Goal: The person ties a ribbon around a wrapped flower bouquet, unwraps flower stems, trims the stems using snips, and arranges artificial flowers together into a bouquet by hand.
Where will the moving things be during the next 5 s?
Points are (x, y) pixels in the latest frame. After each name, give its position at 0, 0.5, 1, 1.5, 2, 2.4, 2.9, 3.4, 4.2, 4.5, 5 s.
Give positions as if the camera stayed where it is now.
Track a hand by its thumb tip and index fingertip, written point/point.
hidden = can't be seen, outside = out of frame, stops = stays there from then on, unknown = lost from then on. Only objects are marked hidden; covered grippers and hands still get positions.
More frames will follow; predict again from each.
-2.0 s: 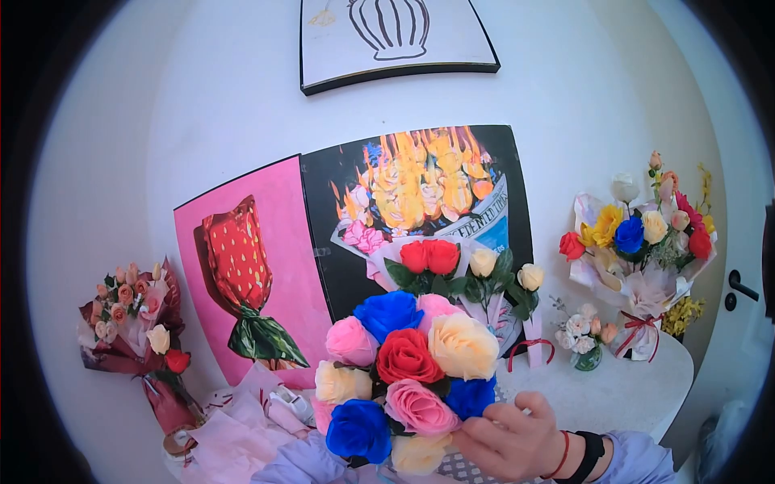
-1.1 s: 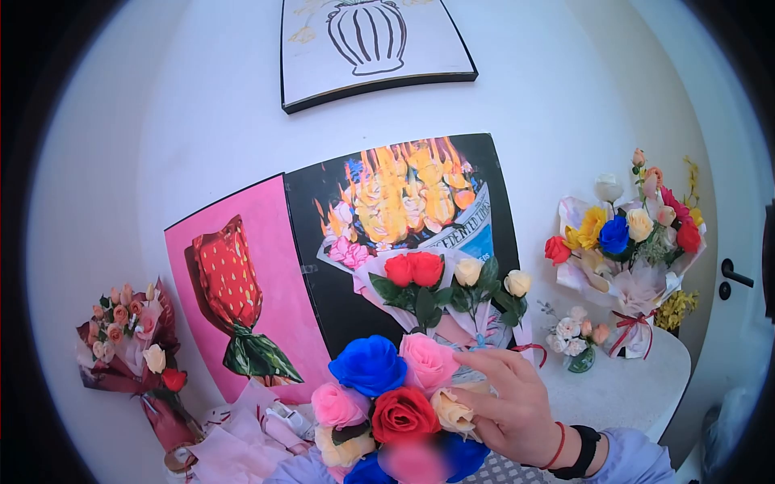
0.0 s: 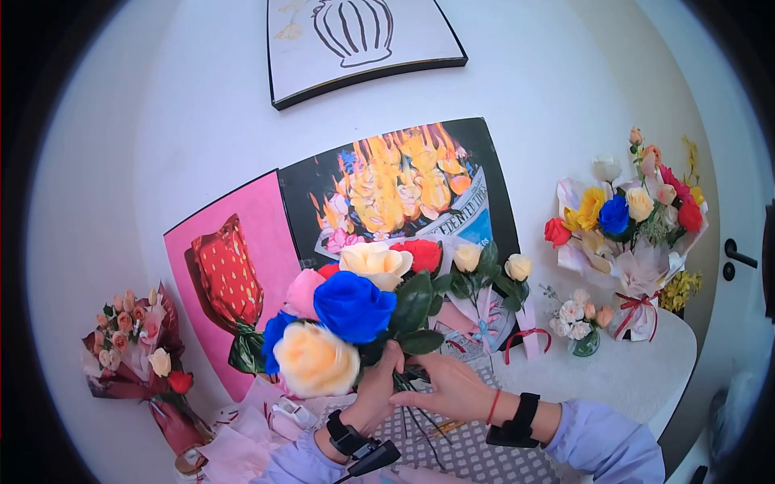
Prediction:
bunch of multicolored artificial roses: (357, 321) (382, 324) (376, 325) (370, 330) (386, 355) (486, 385) (451, 404) (439, 372) (430, 356) (424, 351) (426, 321)
left hand: (388, 338)/(393, 366) (419, 364)/(418, 371) (420, 352)/(427, 378) (422, 358)/(430, 373) (397, 387)/(409, 391) (383, 352)/(396, 334) (407, 400)/(405, 381) (389, 370)/(376, 346) (410, 386)/(404, 372) (424, 387)/(421, 368) (468, 444)/(471, 424)
right hand: (397, 398)/(409, 366) (410, 403)/(412, 385) (415, 406)/(422, 391) (429, 406)/(428, 383) (446, 377)/(451, 381) (505, 347)/(489, 343) (506, 372)/(516, 368) (500, 355)/(523, 355) (508, 352)/(517, 350) (504, 355)/(510, 351) (483, 350)/(502, 349)

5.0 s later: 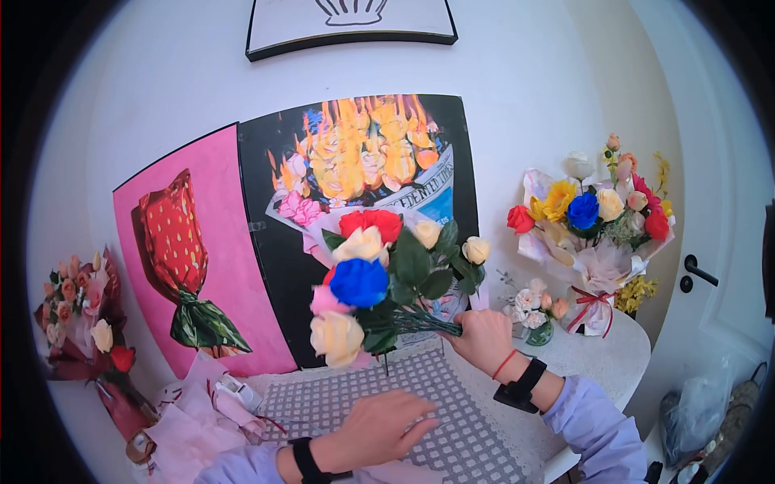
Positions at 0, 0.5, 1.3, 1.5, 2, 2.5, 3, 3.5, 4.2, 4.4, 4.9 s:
bunch of multicolored artificial roses: (381, 296) (344, 302) (325, 307) (325, 309) (321, 308) (323, 308) (321, 305) (336, 312) (342, 313) (339, 311) (324, 302)
left hand: (431, 432)/(433, 410) (374, 333)/(385, 320) (363, 332)/(366, 327) (364, 334)/(366, 326) (364, 338)/(366, 329) (364, 342)/(372, 333) (365, 333)/(369, 330) (380, 343)/(382, 337) (370, 353)/(370, 330) (378, 344)/(379, 326) (370, 328)/(376, 324)
right hand: (442, 332)/(461, 332) (387, 382)/(410, 386) (395, 397)/(402, 359) (397, 393)/(404, 357) (408, 362)/(397, 367) (411, 369)/(404, 375) (407, 374)/(401, 359) (413, 383)/(407, 371) (412, 383)/(415, 370) (411, 380)/(409, 364) (387, 373)/(390, 343)

